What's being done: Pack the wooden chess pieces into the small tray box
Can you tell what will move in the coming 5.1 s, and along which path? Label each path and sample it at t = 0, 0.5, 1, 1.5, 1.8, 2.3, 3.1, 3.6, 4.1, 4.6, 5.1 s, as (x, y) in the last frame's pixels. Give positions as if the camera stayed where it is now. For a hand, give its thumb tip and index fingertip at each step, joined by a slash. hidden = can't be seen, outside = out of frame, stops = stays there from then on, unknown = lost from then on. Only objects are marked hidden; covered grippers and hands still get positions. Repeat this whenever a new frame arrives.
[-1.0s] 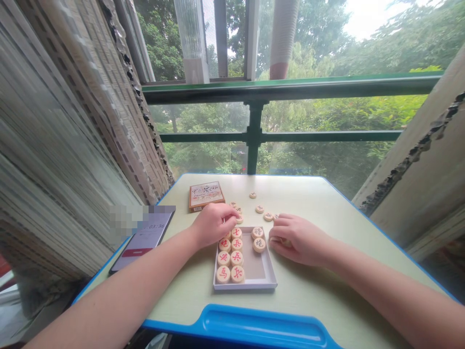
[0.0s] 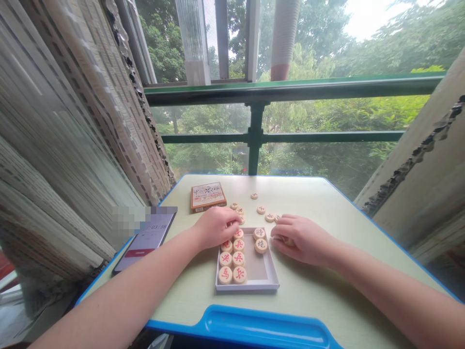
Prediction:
right hand: (274, 239)/(275, 243) (275, 229)/(267, 230) (275, 235)/(271, 240) (281, 244)/(276, 238) (277, 236)/(273, 231) (274, 227)/(280, 237) (286, 222)/(289, 229) (291, 218)/(292, 222) (290, 223)/(281, 224) (285, 220)/(279, 222) (283, 219)/(279, 224)

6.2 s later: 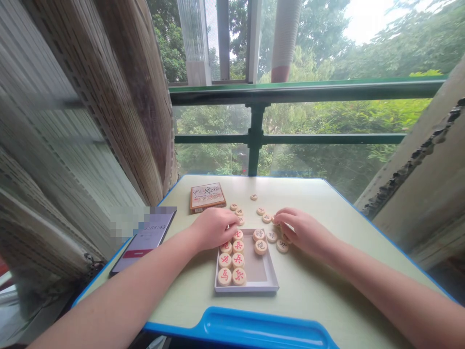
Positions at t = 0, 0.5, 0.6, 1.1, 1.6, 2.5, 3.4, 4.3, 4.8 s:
right hand: (283, 221)/(273, 226) (280, 219)/(274, 225) (279, 220)/(274, 225) (279, 220)/(273, 224) (286, 223)/(275, 228) (275, 218)/(275, 224) (272, 222)/(269, 222) (281, 221)/(273, 223) (274, 225)/(270, 227)

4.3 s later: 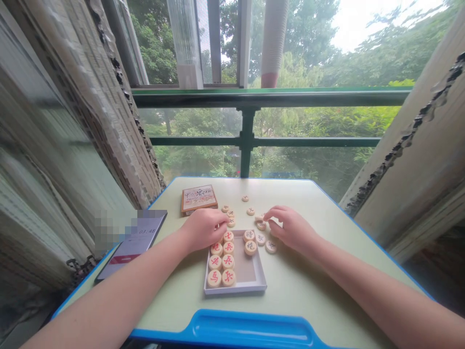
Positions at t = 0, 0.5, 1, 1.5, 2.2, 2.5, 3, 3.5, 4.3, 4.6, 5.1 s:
left hand: (224, 223)/(228, 226) (224, 221)/(227, 224) (224, 222)/(228, 224) (221, 218)/(226, 221) (219, 214)/(221, 218) (218, 215)/(221, 218) (219, 218)/(222, 221) (220, 221)/(223, 224) (221, 223)/(221, 226) stops
right hand: (270, 220)/(262, 223) (263, 225)/(259, 227) (264, 226)/(265, 229) (261, 227)/(261, 228) (269, 222)/(265, 223) (269, 223)/(265, 226) (268, 224)/(265, 227) (269, 224)/(265, 227) (268, 225)/(265, 227) stops

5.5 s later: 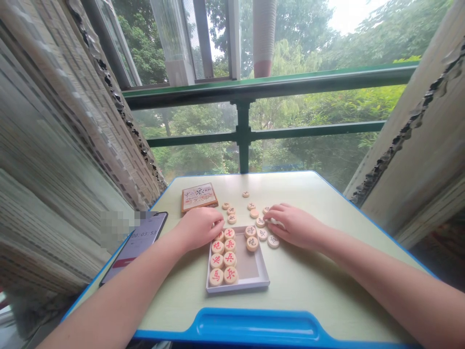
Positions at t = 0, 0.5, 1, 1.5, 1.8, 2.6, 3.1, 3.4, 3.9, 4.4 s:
left hand: (223, 221)/(219, 228) (222, 221)/(219, 228) (222, 221)/(219, 229) (224, 221)/(219, 229) (224, 221)/(219, 229) (218, 211)/(221, 213) (220, 213)/(224, 216) stops

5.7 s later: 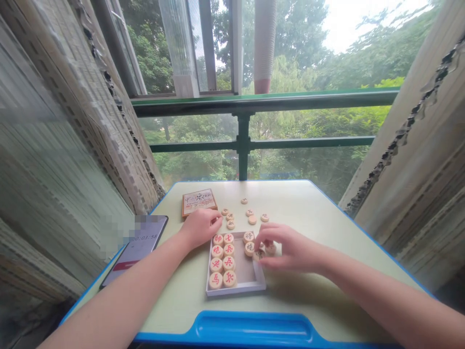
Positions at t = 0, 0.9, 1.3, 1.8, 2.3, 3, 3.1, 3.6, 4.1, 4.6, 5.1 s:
round wooden chess piece with black horse character: (259, 254) (242, 273) stops
round wooden chess piece with black character: (264, 217) (264, 217) (264, 217) (264, 217) (264, 217) (264, 217) (264, 217) (264, 217) (264, 217) (269, 216) (252, 257)
round pale wooden chess piece: (252, 220) (252, 220) (252, 220) (252, 220) (260, 228) (264, 229) stops
left hand: (220, 218)/(222, 223) (220, 218)/(222, 222) (220, 218)/(222, 222) (220, 219)/(222, 223) (221, 218)/(223, 223) (221, 219)/(223, 223) (221, 218)/(223, 223) (224, 212)/(219, 226) (215, 207)/(215, 218) (217, 205)/(219, 215) (222, 205)/(222, 214)
right hand: (261, 260)/(256, 251) (263, 226)/(261, 231) (277, 223)/(268, 228) (283, 212)/(271, 209) (260, 229)/(259, 229) (266, 216)/(267, 223) (269, 213)/(270, 221) (279, 214)/(283, 227) (270, 217)/(268, 214) (269, 216)/(268, 215) (257, 265)/(251, 257)

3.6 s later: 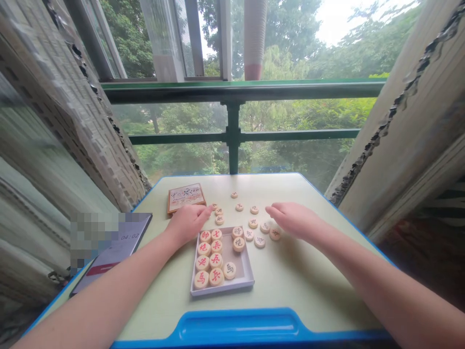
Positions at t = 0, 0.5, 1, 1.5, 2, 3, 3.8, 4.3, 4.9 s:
round wooden chess piece with black character: (254, 209) (254, 209) (259, 209) (240, 252) (242, 261) stops
left hand: (212, 207)/(207, 222) (203, 202)/(203, 213) (205, 200)/(207, 210) (210, 200)/(210, 209) (205, 195)/(207, 204) (204, 194)/(205, 204) (209, 198)/(208, 208) (215, 205)/(210, 214) (216, 205)/(211, 214)
right hand: (268, 208)/(273, 220) (259, 210)/(258, 208) (258, 210)/(258, 209) (245, 260)/(239, 253) (241, 264)/(241, 263) (241, 261)/(240, 263) (260, 214)/(264, 217) (262, 214)/(264, 217) (265, 219)/(261, 220)

